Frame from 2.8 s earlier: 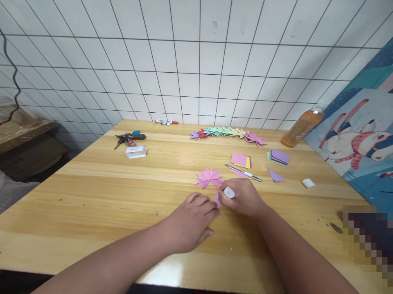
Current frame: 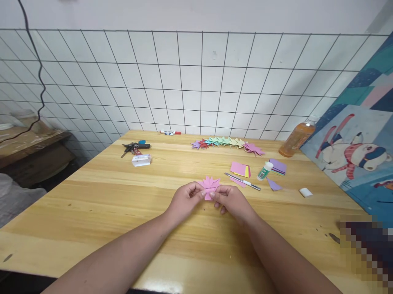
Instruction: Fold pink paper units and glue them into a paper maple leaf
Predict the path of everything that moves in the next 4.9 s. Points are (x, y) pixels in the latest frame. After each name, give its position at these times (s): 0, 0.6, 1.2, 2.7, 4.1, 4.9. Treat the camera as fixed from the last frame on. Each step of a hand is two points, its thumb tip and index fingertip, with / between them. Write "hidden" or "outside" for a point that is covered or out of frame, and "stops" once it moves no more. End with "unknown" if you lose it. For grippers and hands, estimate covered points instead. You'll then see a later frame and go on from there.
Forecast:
small pink paper piece (leaf stem): (209, 194) (210, 193) (210, 192) (205, 207) (208, 203) (209, 200)
left hand: (207, 192)/(205, 196) (204, 192)/(203, 196) (203, 191)/(202, 194) (208, 196)/(206, 198) (209, 201)/(211, 199) (211, 200)/(210, 196)
right hand: (209, 194)/(211, 199) (212, 196)/(209, 195) (214, 195)/(213, 193) (207, 205)/(205, 208) (207, 208)/(209, 209) (208, 207)/(213, 207)

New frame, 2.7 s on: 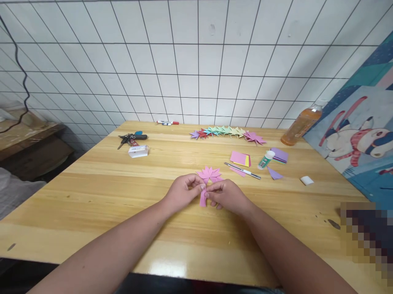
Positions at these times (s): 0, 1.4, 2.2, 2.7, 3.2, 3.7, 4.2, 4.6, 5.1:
small pink paper piece (leaf stem): (203, 197) (206, 192) (208, 190) (207, 189) stops
right hand: (206, 194)/(204, 197) (205, 198)/(208, 199) (207, 196)/(212, 197) (207, 196)/(212, 195) (208, 192)/(214, 190) (210, 188)/(214, 187) (209, 191)/(206, 186) (213, 191)/(204, 183) (211, 188)/(205, 188)

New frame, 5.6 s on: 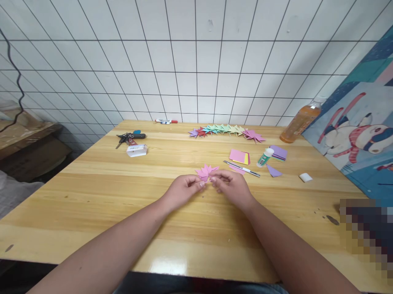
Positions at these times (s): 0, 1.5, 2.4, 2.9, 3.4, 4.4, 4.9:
green and white glue stick: (265, 158) (265, 158) (258, 152) (226, 180) (222, 180) (234, 175) (224, 174)
pink paper maple leaf: (208, 172) (209, 175) (214, 191) (211, 190) (211, 189) (217, 190) (215, 192)
small pink paper piece (leaf stem): (208, 180) hidden (184, 175) stops
left hand: (206, 183)/(204, 190) (199, 186)/(206, 183) (211, 207)/(218, 195) (213, 208)/(215, 191) (214, 206)/(214, 192) (214, 204)/(218, 196) (212, 186)/(211, 193)
right hand: (214, 179)/(210, 173) (230, 177)/(228, 172) (253, 156)/(261, 149) (221, 178)/(223, 182) (218, 177)/(223, 181) (233, 167)/(233, 173) (227, 168)/(225, 170)

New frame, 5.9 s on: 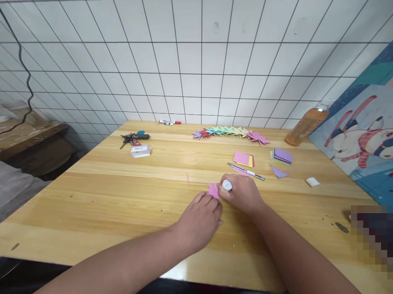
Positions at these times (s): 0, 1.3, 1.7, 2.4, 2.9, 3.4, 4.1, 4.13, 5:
green and white glue stick: (226, 186) (227, 185) (225, 184) (226, 182) (238, 179) (226, 190) (228, 184) (230, 183) (233, 181)
pink paper maple leaf: (214, 193) (215, 196) (214, 196) (215, 195) (220, 201) (215, 198) (217, 198) (218, 198) (204, 175)
left hand: (223, 222)/(222, 207) (210, 206)/(215, 197) (211, 206)/(216, 200) (211, 207)/(215, 200) (206, 199)/(218, 196) (227, 231)/(224, 206) (227, 234)/(224, 207) (226, 233)/(224, 207) (212, 204)/(210, 186)
right hand: (220, 184)/(224, 188) (223, 180)/(225, 184) (219, 180)/(224, 186) (221, 180)/(227, 184) (235, 172)/(237, 178) (219, 188)/(223, 192) (222, 181)/(226, 185) (224, 180)/(228, 184) (231, 175)/(232, 180)

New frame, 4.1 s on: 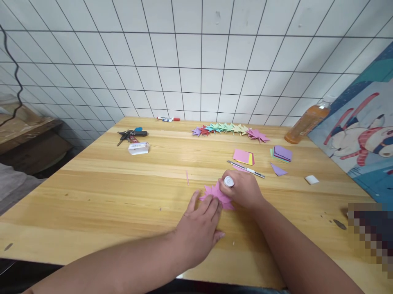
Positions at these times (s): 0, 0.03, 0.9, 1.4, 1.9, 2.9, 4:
pink paper maple leaf: (217, 196) (217, 196) (203, 173) (217, 188) (217, 189) (225, 198) (226, 202)
left hand: (227, 232)/(224, 205) (226, 231)/(224, 205) (212, 202)/(210, 184) (224, 218)/(220, 194) (220, 214)/(220, 195) (224, 224)/(228, 203) (225, 224)/(226, 207)
right hand: (222, 179)/(226, 183) (223, 178)/(228, 182) (231, 173)/(232, 178) (228, 175)/(229, 179) (218, 176)/(222, 181) (221, 180)/(225, 183) (220, 180)/(223, 183)

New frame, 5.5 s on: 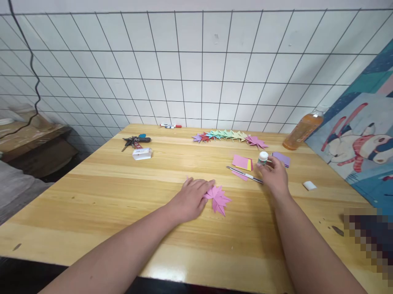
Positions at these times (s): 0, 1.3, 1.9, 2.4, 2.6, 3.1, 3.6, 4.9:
pink paper maple leaf: (217, 198) (213, 192) (216, 186) (213, 187) (213, 187) (216, 185) (211, 188) (212, 186)
small pink paper piece (leaf stem): hidden hidden hidden (214, 178) (215, 179) (223, 183) (216, 191) (214, 192)
left hand: (205, 199)/(216, 184) (180, 190)/(185, 185) (186, 186)/(190, 181) (208, 185)/(197, 181) (210, 186)/(199, 183) (212, 201)/(218, 186) (209, 198)/(213, 182) (211, 196)/(216, 194)
right hand: (257, 163)/(262, 157) (234, 184)/(232, 174) (230, 189)/(220, 180) (209, 186)/(206, 186) (209, 184)/(209, 185) (229, 184)/(227, 183) (221, 191)/(220, 194) (217, 193)/(218, 195)

